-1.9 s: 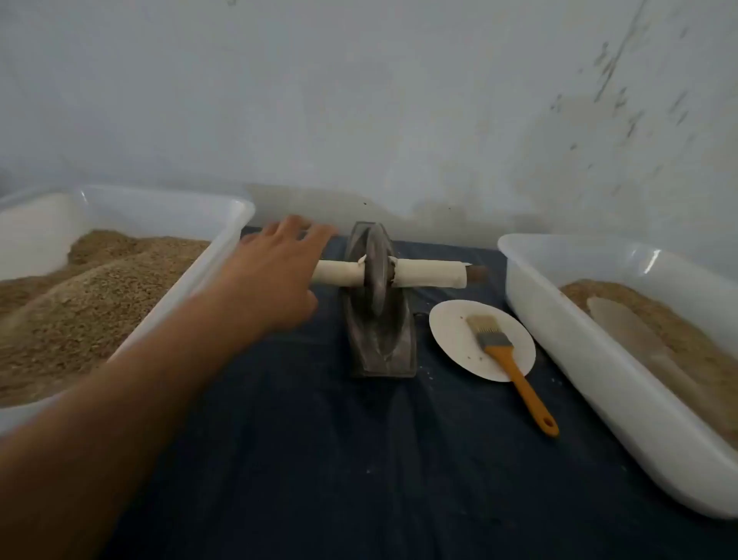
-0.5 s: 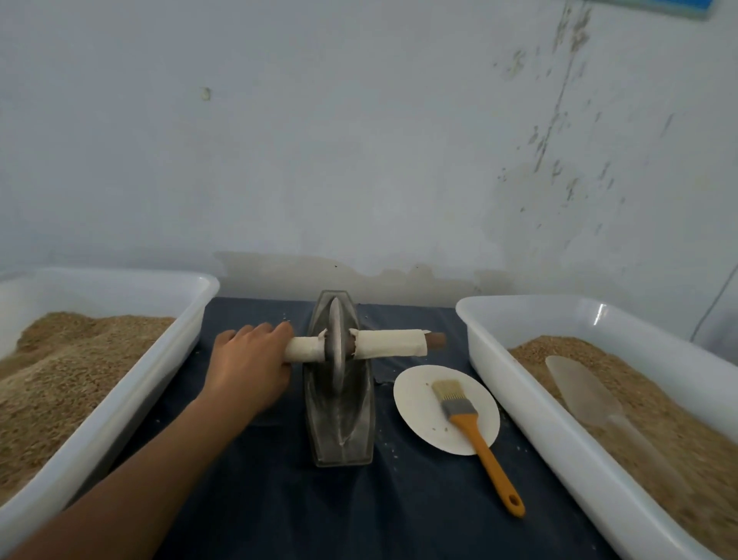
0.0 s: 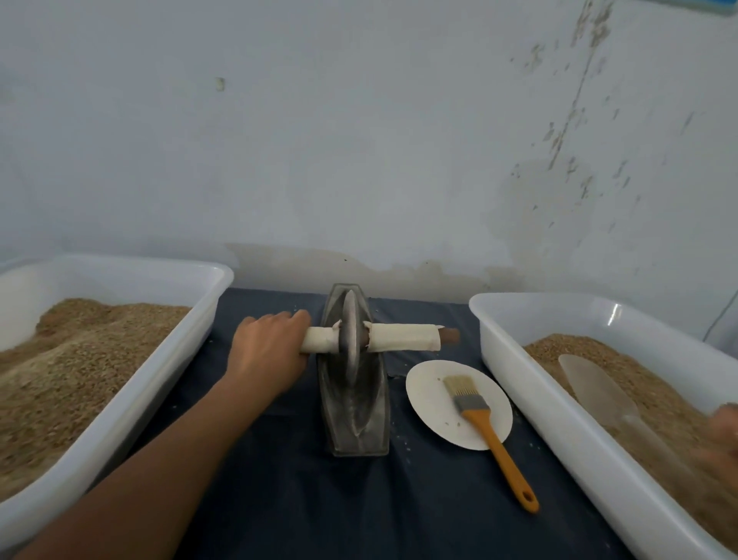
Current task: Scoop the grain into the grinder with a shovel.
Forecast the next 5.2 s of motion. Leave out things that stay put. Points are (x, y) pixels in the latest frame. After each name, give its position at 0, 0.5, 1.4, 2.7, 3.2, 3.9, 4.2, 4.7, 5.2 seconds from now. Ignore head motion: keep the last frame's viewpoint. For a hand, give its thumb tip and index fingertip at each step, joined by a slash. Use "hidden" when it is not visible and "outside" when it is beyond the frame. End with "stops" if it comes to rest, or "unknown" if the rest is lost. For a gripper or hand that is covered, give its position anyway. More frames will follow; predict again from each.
metal grinding wheel with wrapped wooden handle: hidden hidden (347, 333) (348, 326) (342, 311) (327, 280) (326, 281) (329, 284) (330, 294)
clear plastic scoop: (617, 408) (643, 409) (686, 410) (560, 341) (585, 307) (399, 336) (390, 326) (540, 350) (645, 367)

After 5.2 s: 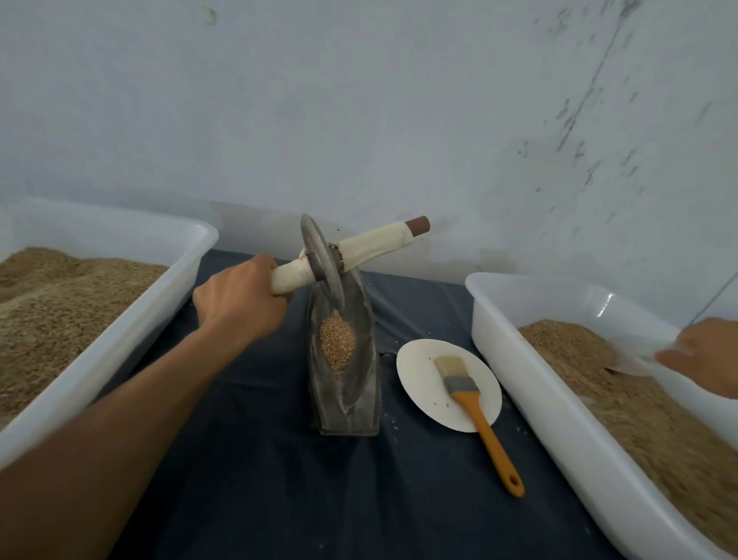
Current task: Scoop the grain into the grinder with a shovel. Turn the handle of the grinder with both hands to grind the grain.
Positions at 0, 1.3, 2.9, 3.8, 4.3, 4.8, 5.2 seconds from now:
metal grinding wheel with wrapped wooden handle: (322, 263) (311, 256) hidden hidden (342, 307) (343, 312) (346, 303)
clear plastic scoop: (634, 359) (505, 294) hidden hidden (589, 371) stops
right hand: (666, 352)/(707, 379) (587, 319)/(562, 327) unknown

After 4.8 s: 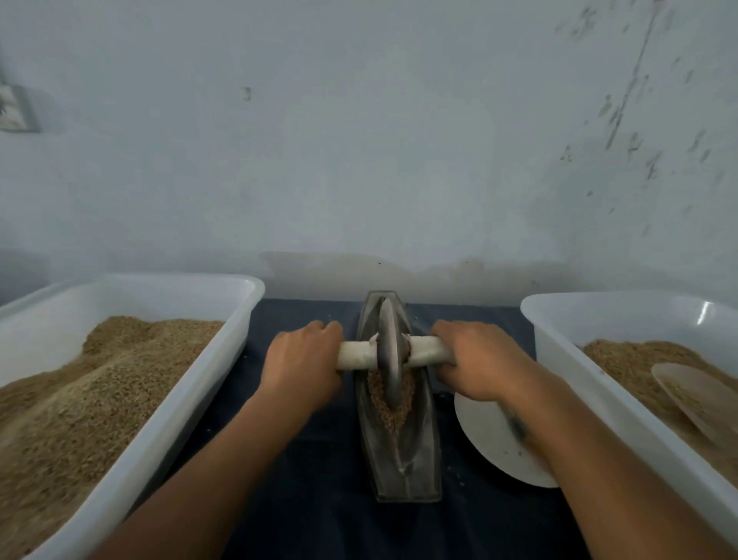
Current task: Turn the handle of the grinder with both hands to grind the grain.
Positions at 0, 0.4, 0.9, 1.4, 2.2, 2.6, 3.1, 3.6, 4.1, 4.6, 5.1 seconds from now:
metal grinding wheel with wrapped wooden handle: (391, 352) (393, 341) (398, 364) (402, 370) (392, 325) (393, 328) (398, 362) (396, 344) (394, 329) (398, 363) (394, 349)
left hand: (343, 360)/(337, 340) (335, 352)/(340, 334) (334, 371)/(331, 357) (338, 372)/(337, 354) (340, 319)/(344, 307) (339, 327)/(345, 311) (336, 376)/(339, 351) (333, 343)/(341, 336) (344, 328)/(347, 316) (340, 379)/(339, 354) (336, 356)/(342, 340)
right hand: (436, 368)/(438, 349) (429, 350)/(436, 335) (446, 386)/(445, 370) (447, 398)/(444, 380) (425, 334)/(426, 310) (428, 337)/(427, 319) (443, 379)/(442, 352) (436, 361)/(434, 336) (429, 342)/(428, 323) (441, 379)/(444, 358) (437, 368)/(432, 339)

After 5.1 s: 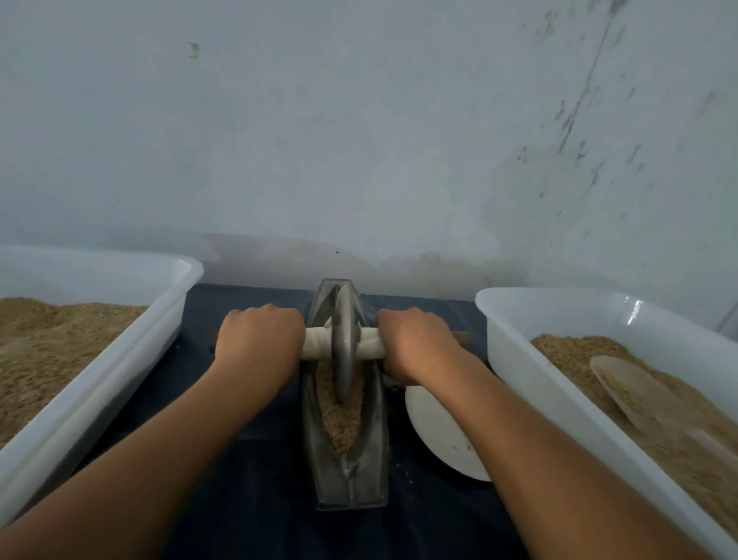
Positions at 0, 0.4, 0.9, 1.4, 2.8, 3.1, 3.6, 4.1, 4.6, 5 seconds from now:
metal grinding wheel with wrapped wooden handle: (345, 343) (345, 322) (350, 353) (347, 345) (349, 358) (348, 326) (350, 326) (355, 368) (346, 327) (349, 319)
left hand: (281, 350)/(288, 333) (289, 311)/(293, 311) (281, 372)/(285, 344) (279, 358)/(283, 341) (277, 372)/(282, 343) (285, 324)/(292, 314) (288, 327)/(294, 310) (278, 374)/(282, 336) (285, 327)/(289, 307) (288, 313)/(294, 297)
right hand: (389, 363)/(385, 333) (381, 336)/(379, 323) (395, 376)/(392, 351) (390, 366)/(387, 333) (387, 370)/(389, 347) (384, 346)/(383, 321) (385, 343)/(385, 325) (401, 382)/(401, 359) (382, 347)/(382, 319) (378, 334)/(380, 314)

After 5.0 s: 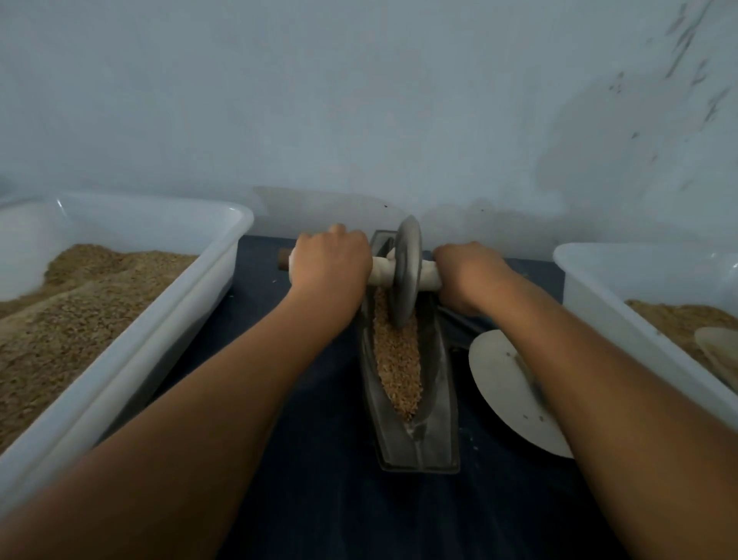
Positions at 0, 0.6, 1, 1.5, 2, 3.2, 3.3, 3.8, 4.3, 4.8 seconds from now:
metal grinding wheel with wrapped wooden handle: (406, 272) (406, 314) (413, 322) (400, 266) (410, 317) (407, 303) (410, 314) (408, 296) (401, 277) (408, 327)
left hand: (342, 264)/(347, 247) (339, 324)/(336, 299) (347, 331)/(343, 297) (340, 283)/(339, 241) (347, 312)/(340, 291) (358, 297)/(351, 276) (359, 308)/(351, 285) (357, 296)/(352, 284) (356, 282)/(349, 269) (344, 334)/(337, 298)
right hand: (437, 290)/(439, 269) (464, 328)/(461, 317) (461, 350)/(452, 330) (445, 274)/(444, 260) (485, 321)/(494, 318) (468, 312)/(468, 300) (473, 319)/(485, 313) (468, 305)/(458, 295) (446, 277)/(443, 271) (466, 342)/(465, 310)

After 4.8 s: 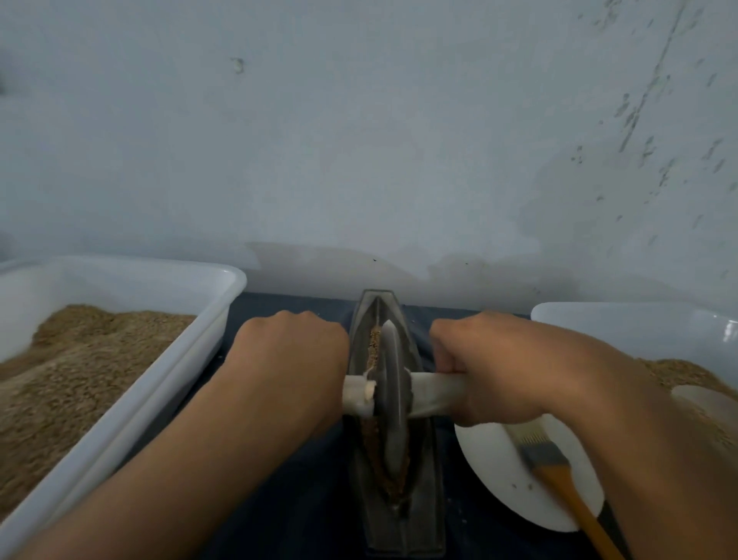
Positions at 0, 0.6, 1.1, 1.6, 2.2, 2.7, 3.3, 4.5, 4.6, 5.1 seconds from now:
metal grinding wheel with wrapped wooden handle: (393, 394) (390, 334) (389, 364) (392, 395) (390, 332) (392, 405) (383, 325) (379, 327) (382, 341) (397, 405)
left hand: (330, 400)/(324, 365) (342, 346)/(344, 321) (334, 364)/(335, 340) (334, 392)/(332, 367) (345, 342)/(348, 321) (340, 399)/(331, 379) (346, 337)/(352, 307) (342, 337)/(350, 315) (339, 343)/(344, 326) (343, 395)/(337, 377)
right hand: (449, 408)/(448, 376) (429, 340)/(426, 332) (438, 378)/(438, 357) (441, 410)/(439, 373) (431, 333)/(425, 328) (441, 420)/(443, 381) (425, 319)/(421, 321) (421, 316)/(418, 316) (422, 340)/(420, 329) (444, 428)/(448, 385)

